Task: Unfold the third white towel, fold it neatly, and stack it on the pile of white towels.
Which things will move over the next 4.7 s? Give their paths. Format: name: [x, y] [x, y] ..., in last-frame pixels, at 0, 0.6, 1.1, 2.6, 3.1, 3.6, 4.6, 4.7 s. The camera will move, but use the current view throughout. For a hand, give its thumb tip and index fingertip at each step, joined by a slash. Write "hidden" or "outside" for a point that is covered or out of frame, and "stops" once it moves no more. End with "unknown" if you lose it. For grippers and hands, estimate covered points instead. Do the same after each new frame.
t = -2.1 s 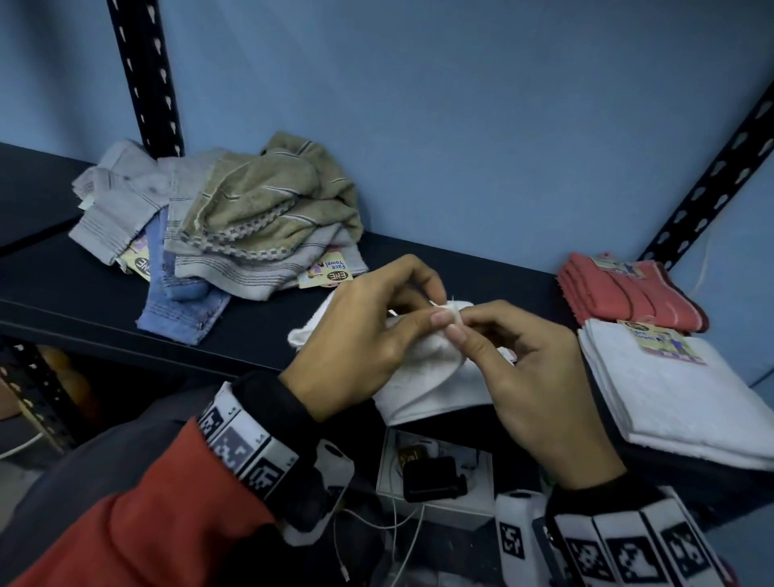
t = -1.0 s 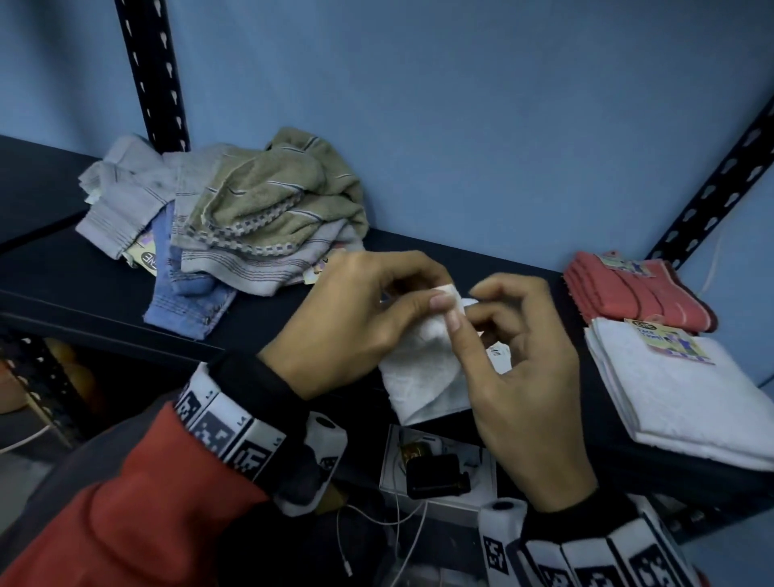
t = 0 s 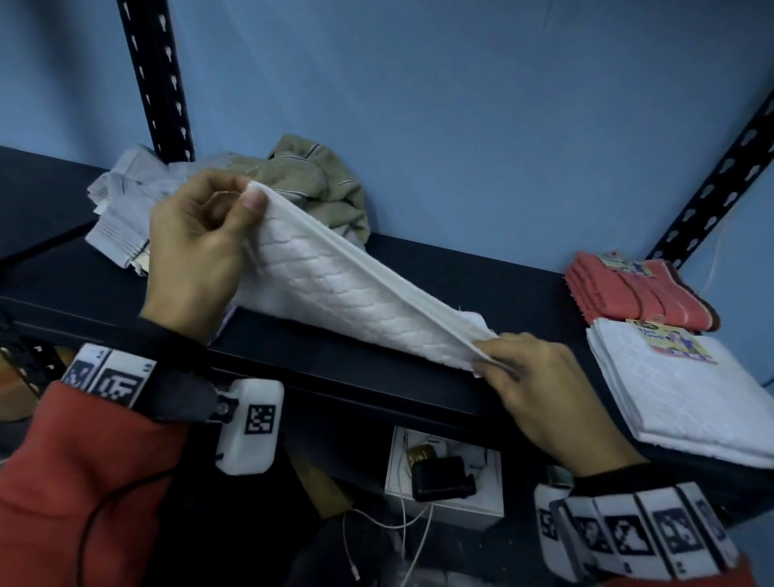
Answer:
white face towel: [351, 290] [476, 240] [449, 317] [446, 340] [441, 338] [434, 342] [470, 332] [473, 334]
left hand: [263, 192]/[262, 195] [358, 171]/[363, 178] [337, 294]/[331, 282] [442, 322]/[402, 287] [406, 328]/[388, 286] [391, 313]/[358, 316] [414, 402]/[427, 357] [415, 401]/[426, 361]
right hand: [477, 366]/[467, 367] [611, 317]/[603, 304] [578, 391]/[544, 348] [569, 375]/[560, 350] [562, 362]/[555, 356] [525, 356]/[545, 343] [495, 435]/[485, 376] [503, 423]/[490, 393]

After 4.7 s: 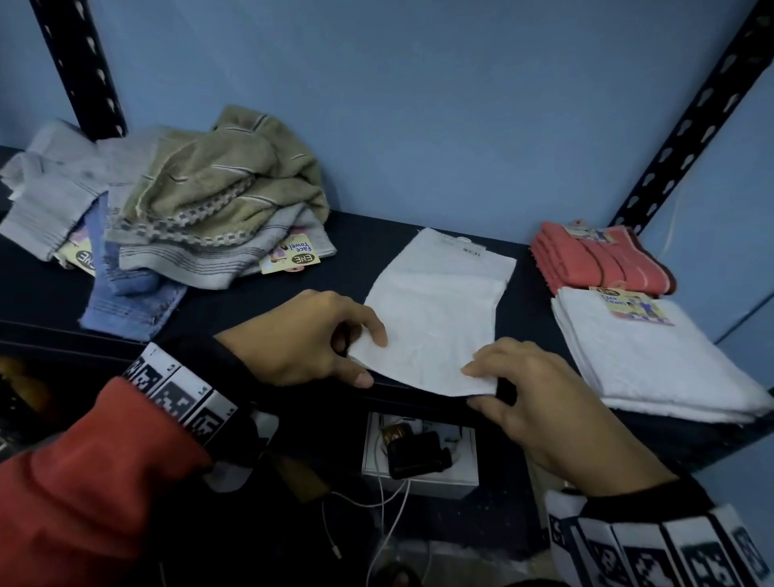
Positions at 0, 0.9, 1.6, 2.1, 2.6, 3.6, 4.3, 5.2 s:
white face towel: [435, 311] [437, 307] [421, 345] [411, 349] [414, 335] [406, 326] [427, 309] [409, 311]
left hand: [377, 385]/[388, 343] [376, 272]/[342, 312] [381, 274]/[361, 292] [367, 318]/[365, 307] [363, 292]/[371, 274] [401, 309]/[389, 273] [413, 304]/[413, 318] [360, 240]/[355, 244]
right hand: [468, 399]/[455, 370] [508, 326]/[497, 330] [482, 336]/[503, 295] [470, 367]/[456, 356] [471, 319]/[455, 306] [419, 318]/[419, 288] [488, 352]/[457, 309] [480, 297]/[474, 285]

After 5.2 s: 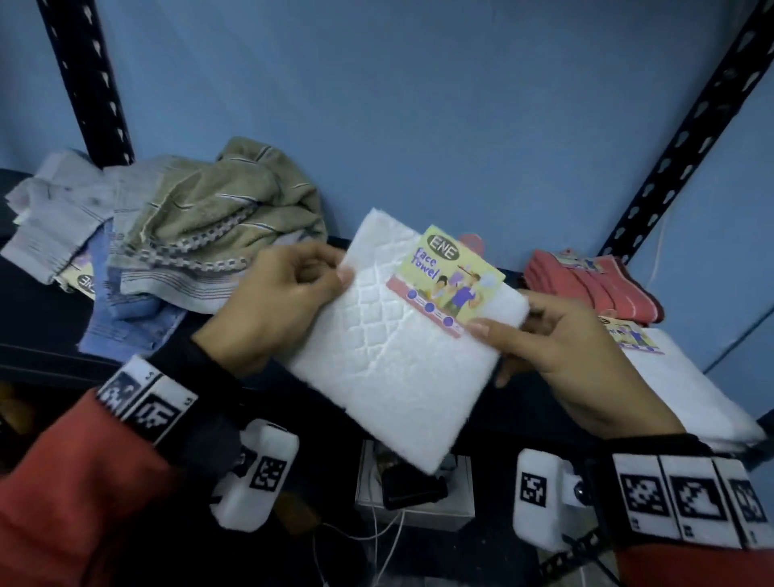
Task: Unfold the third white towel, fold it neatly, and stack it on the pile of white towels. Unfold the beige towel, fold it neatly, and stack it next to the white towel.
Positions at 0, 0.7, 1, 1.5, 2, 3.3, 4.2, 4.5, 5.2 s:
white face towel: [405, 339] [417, 362] [415, 359] [465, 369] outside outside [627, 339] stops
beige striped towel: [232, 194] [232, 194] [232, 194] [232, 194] [232, 194] [232, 194] [253, 198] [249, 193] [400, 253]
left hand: [359, 270]/[354, 273] [405, 338]/[389, 300] [405, 342]/[391, 302] [371, 340]/[349, 350] [557, 304]/[562, 273] [542, 377]/[528, 332] [220, 231]/[187, 190] [211, 179]/[194, 186] [449, 295]/[441, 299]
right hand: [474, 326]/[469, 314] [448, 339]/[457, 315] [420, 344]/[425, 318] [475, 343]/[485, 354] [674, 346]/[677, 299] [591, 347]/[618, 338] [351, 348]/[359, 322] [354, 349]/[361, 323] [438, 308]/[425, 294]

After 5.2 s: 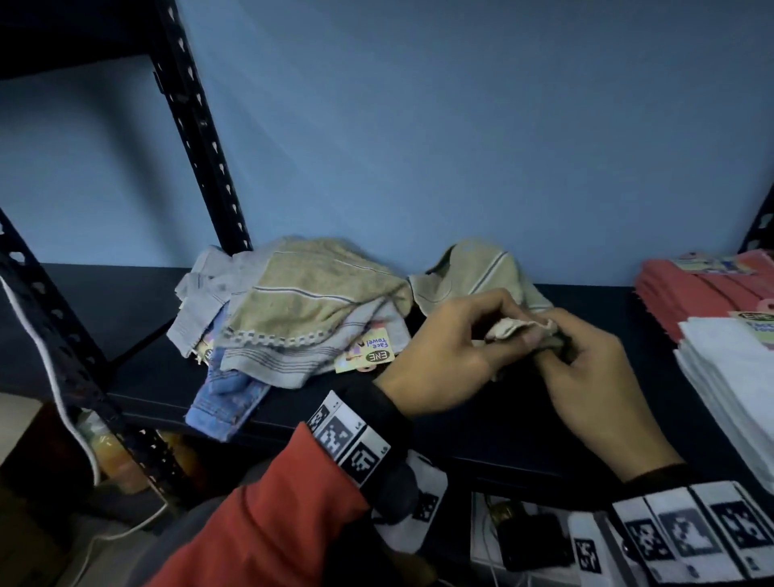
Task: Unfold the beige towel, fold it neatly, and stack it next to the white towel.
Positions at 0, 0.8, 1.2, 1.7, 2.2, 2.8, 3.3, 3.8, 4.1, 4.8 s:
beige striped towel: [481, 288] [512, 336] [506, 342] [507, 359] [574, 341] [591, 365] [557, 391] [520, 351] [497, 337] [502, 387]
left hand: [534, 332]/[526, 337] [468, 337]/[457, 344] [458, 351]/[436, 369] [532, 401]/[526, 372] [449, 304]/[408, 331] [457, 329]/[447, 332] [485, 355]/[472, 348] [419, 288]/[411, 312] [372, 262]/[386, 270] [473, 348]/[459, 360]
right hand: [526, 345]/[508, 333] [524, 399]/[554, 381] [525, 387]/[532, 373] [522, 377]/[500, 385] [749, 272]/[715, 284] [659, 297]/[655, 300] [580, 329]/[578, 344] [644, 288]/[658, 279] [662, 273]/[691, 260] [546, 329]/[549, 341]

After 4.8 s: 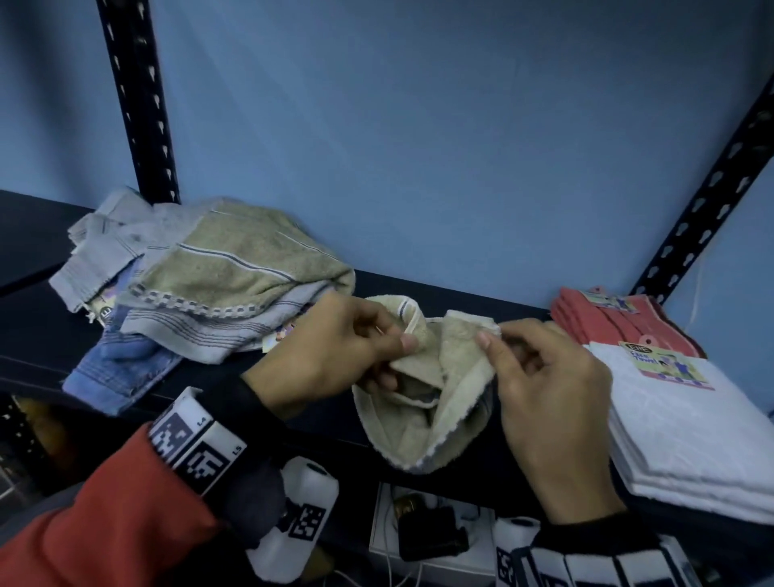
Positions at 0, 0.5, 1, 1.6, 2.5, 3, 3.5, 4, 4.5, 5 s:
beige striped towel: [429, 385] [408, 396] [412, 403] [414, 412] [425, 398] [439, 366] [443, 370] [463, 328] [427, 323] [365, 268]
left hand: [414, 343]/[399, 353] [411, 328]/[411, 350] [419, 336]/[404, 350] [434, 343]/[432, 343] [440, 382]/[409, 377] [355, 355]/[346, 310] [425, 341]/[404, 353] [430, 249]/[406, 211] [461, 196]/[451, 211] [353, 107]/[343, 109]
right hand: [484, 333]/[486, 345] [432, 357]/[412, 341] [418, 367]/[411, 369] [436, 358]/[424, 382] [479, 351]/[468, 351] [549, 318]/[536, 314] [510, 321]/[499, 309] [576, 192]/[569, 185] [463, 236]/[474, 236] [472, 318]/[486, 330]

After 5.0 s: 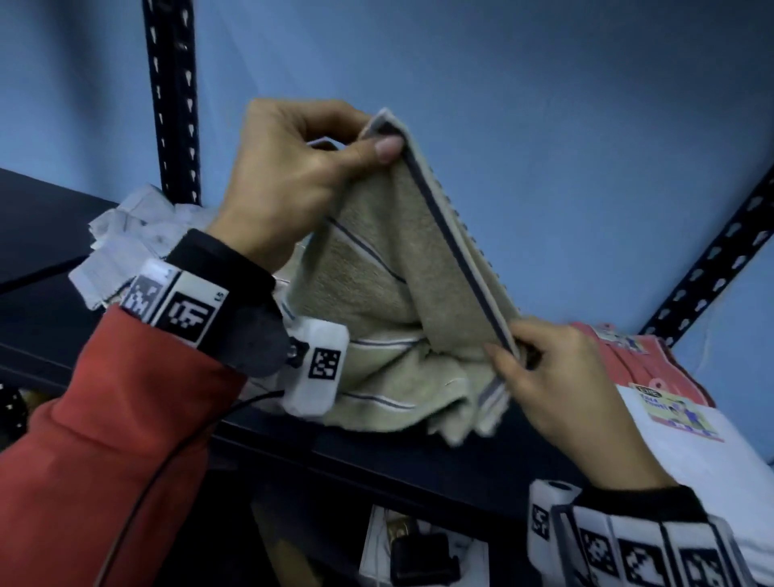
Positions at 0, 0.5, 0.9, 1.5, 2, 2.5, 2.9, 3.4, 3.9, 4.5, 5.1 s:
beige striped towel: [393, 297] [432, 392] [464, 388] [501, 384] [479, 420] [439, 429] [439, 436] [476, 414] [469, 398] [448, 391] [426, 356]
left hand: [401, 144]/[392, 145] [507, 288]/[504, 274] [446, 363]/[440, 354] [389, 332]/[356, 322] [394, 339]/[374, 354] [437, 328]/[440, 348] [431, 337]/[446, 347] [501, 315]/[489, 297] [495, 296]/[485, 272] [468, 266]/[460, 251] [309, 214]/[306, 208]
right hand: [491, 352]/[505, 365] [508, 322]/[518, 291] [585, 295]/[584, 295] [652, 310]/[655, 310] [591, 345]/[594, 348] [448, 352]/[458, 376] [434, 374]/[447, 369] [490, 312]/[513, 307] [500, 306]/[517, 304] [449, 329]/[473, 362] [565, 372]/[561, 363]

